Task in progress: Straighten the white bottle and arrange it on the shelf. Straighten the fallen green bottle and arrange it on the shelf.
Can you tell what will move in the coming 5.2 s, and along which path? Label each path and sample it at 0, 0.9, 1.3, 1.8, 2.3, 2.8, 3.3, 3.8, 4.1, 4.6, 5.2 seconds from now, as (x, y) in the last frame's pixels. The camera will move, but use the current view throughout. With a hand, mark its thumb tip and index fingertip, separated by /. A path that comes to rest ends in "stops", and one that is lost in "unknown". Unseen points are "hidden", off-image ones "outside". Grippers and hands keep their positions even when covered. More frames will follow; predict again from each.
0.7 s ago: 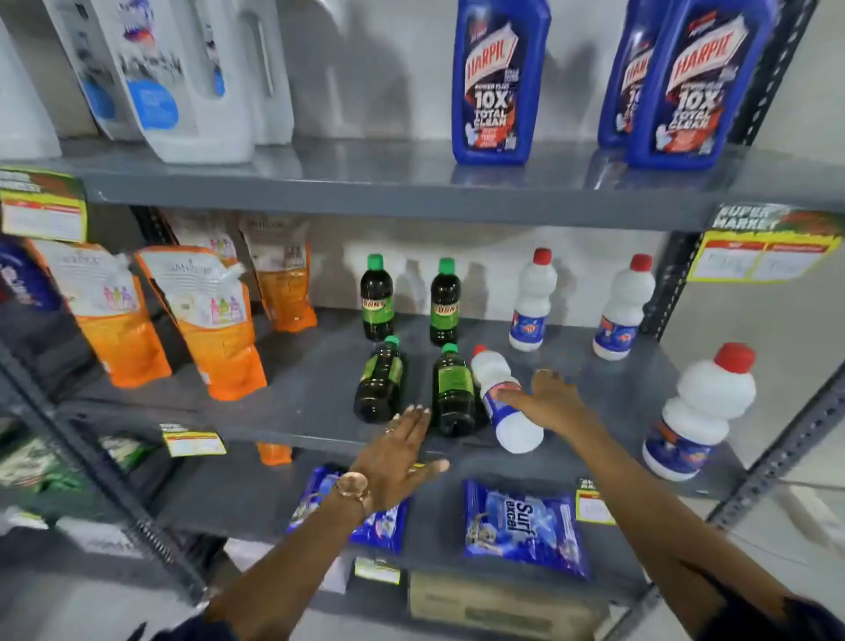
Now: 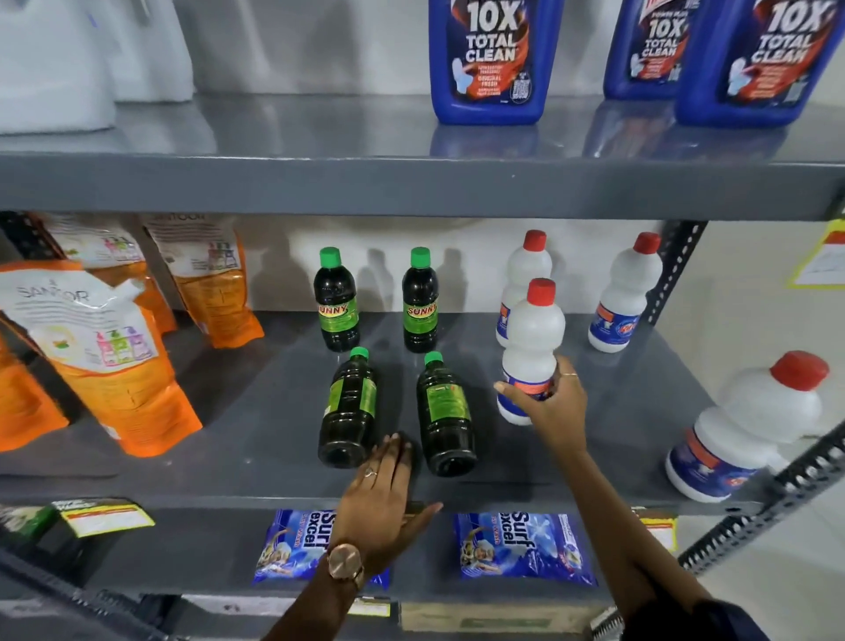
white bottle with red cap: (531, 353) (541, 347) (565, 386) (582, 422) stops
dark bottle with green cap and label: (445, 415) (445, 415) (445, 415) (445, 415) (445, 415) (439, 369) (434, 356) (428, 356) (435, 404) (440, 430) (445, 428)
left hand: (436, 497)/(400, 455) (438, 492)/(400, 455) (440, 496)/(405, 456) (444, 497)/(406, 458) (282, 448)/(283, 425) (295, 435)/(292, 408) (297, 436)/(292, 406) (296, 430)/(291, 398) (296, 435)/(291, 405) (301, 437)/(294, 405) (298, 443)/(294, 405)
right hand: (501, 388)/(535, 358) (499, 396)/(544, 373) (531, 450)/(564, 414) (547, 491)/(578, 449) (430, 450)/(468, 419) (410, 382)/(450, 372) (399, 399)/(449, 366) (382, 401)/(444, 369) (395, 459)/(432, 426) (403, 490)/(442, 447) (341, 521)/(370, 511)

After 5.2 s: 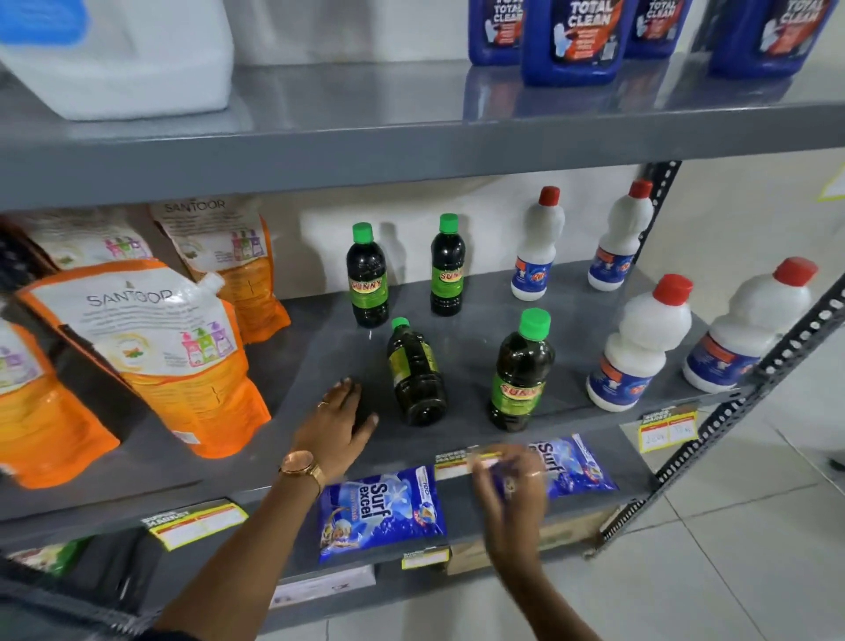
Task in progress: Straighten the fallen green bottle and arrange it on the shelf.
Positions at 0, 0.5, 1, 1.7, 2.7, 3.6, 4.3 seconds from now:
dark bottle with green cap and label: (522, 371) (522, 371) (522, 371) (522, 371) (522, 371) (501, 374) (499, 375)
dark bottle with green cap and label: (415, 373) (409, 367) (413, 335) (402, 341) (391, 389) (382, 391) (390, 393)
left hand: (377, 411)/(354, 380) (359, 415)/(338, 378) (356, 416)/(337, 380) (355, 418)/(337, 381) (407, 459)/(371, 402) (419, 453)/(364, 404) (525, 426)/(475, 398)
right hand: (463, 461)/(484, 449) (385, 377)/(429, 370) (389, 380)/(422, 344) (360, 387)/(411, 349) (485, 438)/(548, 402) (482, 444)/(512, 385) (608, 417)/(626, 379)

